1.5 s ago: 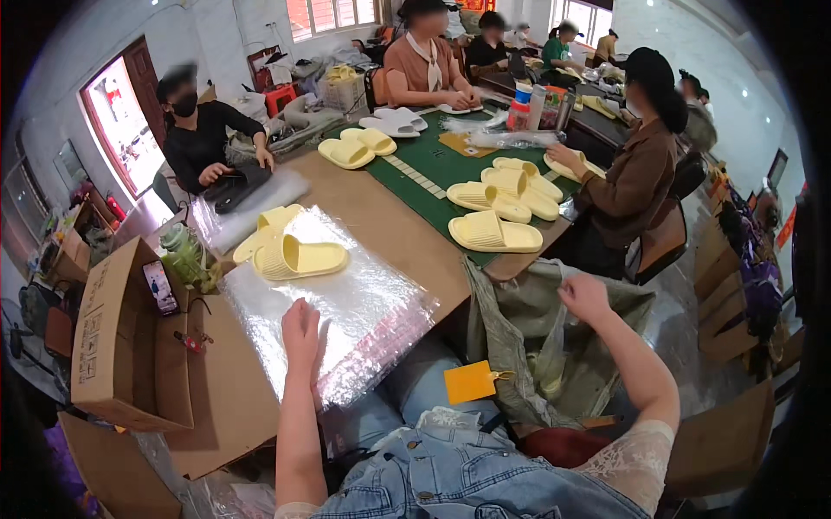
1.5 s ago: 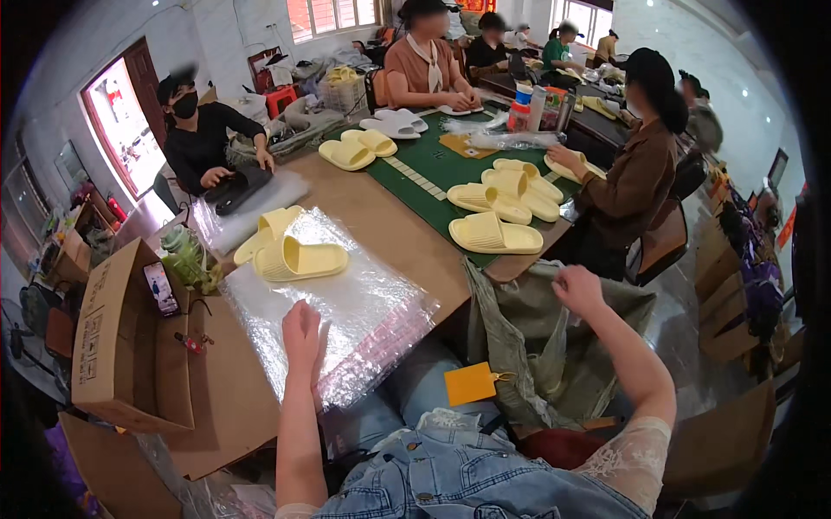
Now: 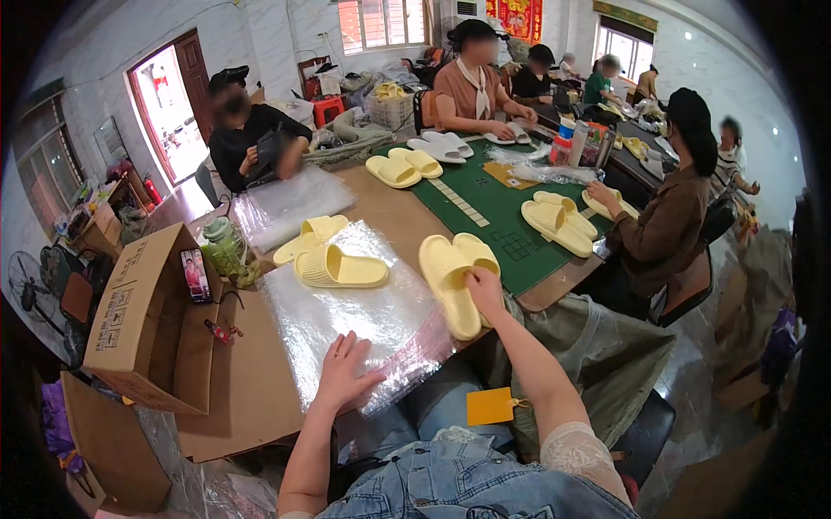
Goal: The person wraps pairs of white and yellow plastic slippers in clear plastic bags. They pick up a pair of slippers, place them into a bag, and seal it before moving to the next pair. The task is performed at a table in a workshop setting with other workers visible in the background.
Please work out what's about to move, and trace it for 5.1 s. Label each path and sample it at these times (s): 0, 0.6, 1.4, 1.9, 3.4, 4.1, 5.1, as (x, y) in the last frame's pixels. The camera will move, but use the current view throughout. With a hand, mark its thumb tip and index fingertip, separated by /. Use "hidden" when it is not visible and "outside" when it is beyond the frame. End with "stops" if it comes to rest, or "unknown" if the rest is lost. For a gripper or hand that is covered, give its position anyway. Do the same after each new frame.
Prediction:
pair of yellow slippers: (458, 279) (455, 343) (407, 391) (395, 364) (408, 330) stops
clear plastic bag: (360, 319) (353, 320) (366, 316) (380, 339) (414, 342) stops
left hand: (382, 377)/(366, 344) (359, 352)/(359, 342) (363, 346)/(362, 336) (420, 383)/(422, 367) (381, 349)/(370, 322) (361, 337)/(356, 320) (360, 339)/(354, 321)
right hand: (469, 273)/(471, 278) (466, 343)/(461, 338) (421, 389)/(427, 384) (403, 367)/(409, 367) (402, 328)/(413, 321) stops

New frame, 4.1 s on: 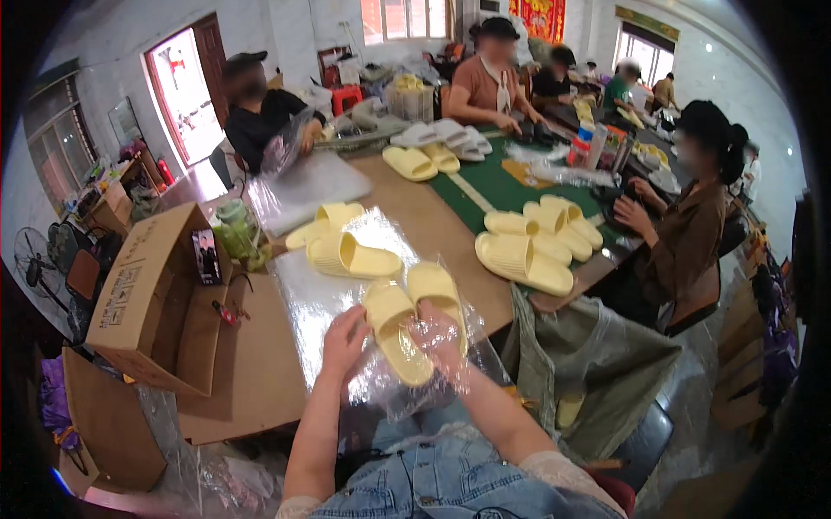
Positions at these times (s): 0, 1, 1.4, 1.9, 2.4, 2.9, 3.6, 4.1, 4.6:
pair of yellow slippers: (415, 320) (415, 321) (415, 321) (414, 322) (413, 322) (416, 319) (554, 284) (628, 391) (566, 403)
clear plastic bag: (421, 335) (420, 335) (420, 336) (420, 336) (419, 336) (421, 333) (556, 298) (624, 386) (566, 401)
right hand: (410, 320)/(422, 316) (409, 318)/(421, 316) (409, 317)/(421, 315) (409, 318)/(420, 313) (410, 317)/(420, 311) (413, 317)/(423, 311) (566, 301)/(573, 284) (633, 399)/(637, 395) (587, 415)/(589, 408)

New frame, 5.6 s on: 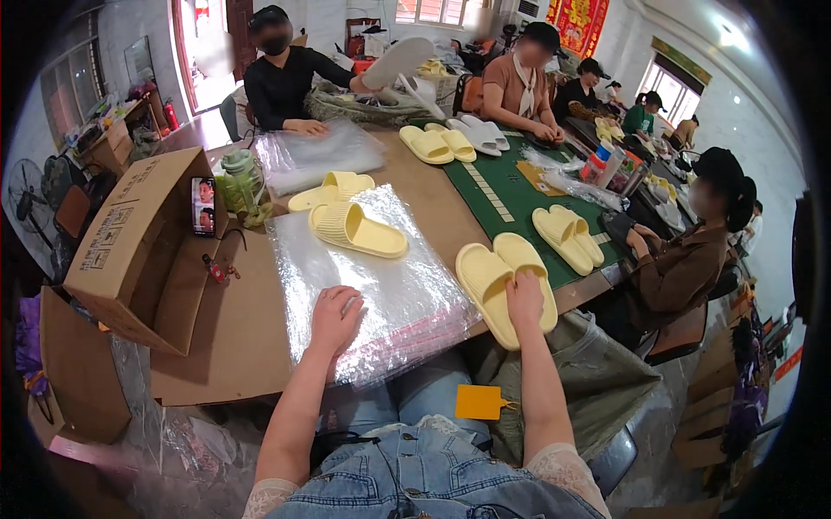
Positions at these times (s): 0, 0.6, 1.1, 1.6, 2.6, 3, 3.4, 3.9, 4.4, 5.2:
pair of yellow slippers: (506, 285) (526, 334) (455, 384) (441, 366) (420, 309) stops
clear plastic bag: (370, 288) (375, 289) (371, 287) (394, 338) (406, 317) stops
left hand: (359, 303)/(357, 296) (367, 329)/(365, 311) (372, 309)/(373, 303) (452, 374)/(459, 362) (359, 297)/(352, 275) (350, 292)/(348, 277) stops
right hand: (510, 281)/(517, 283) (527, 328)/(529, 329) (448, 383)/(442, 363) (420, 366)/(428, 357) (390, 302)/(400, 299) stops

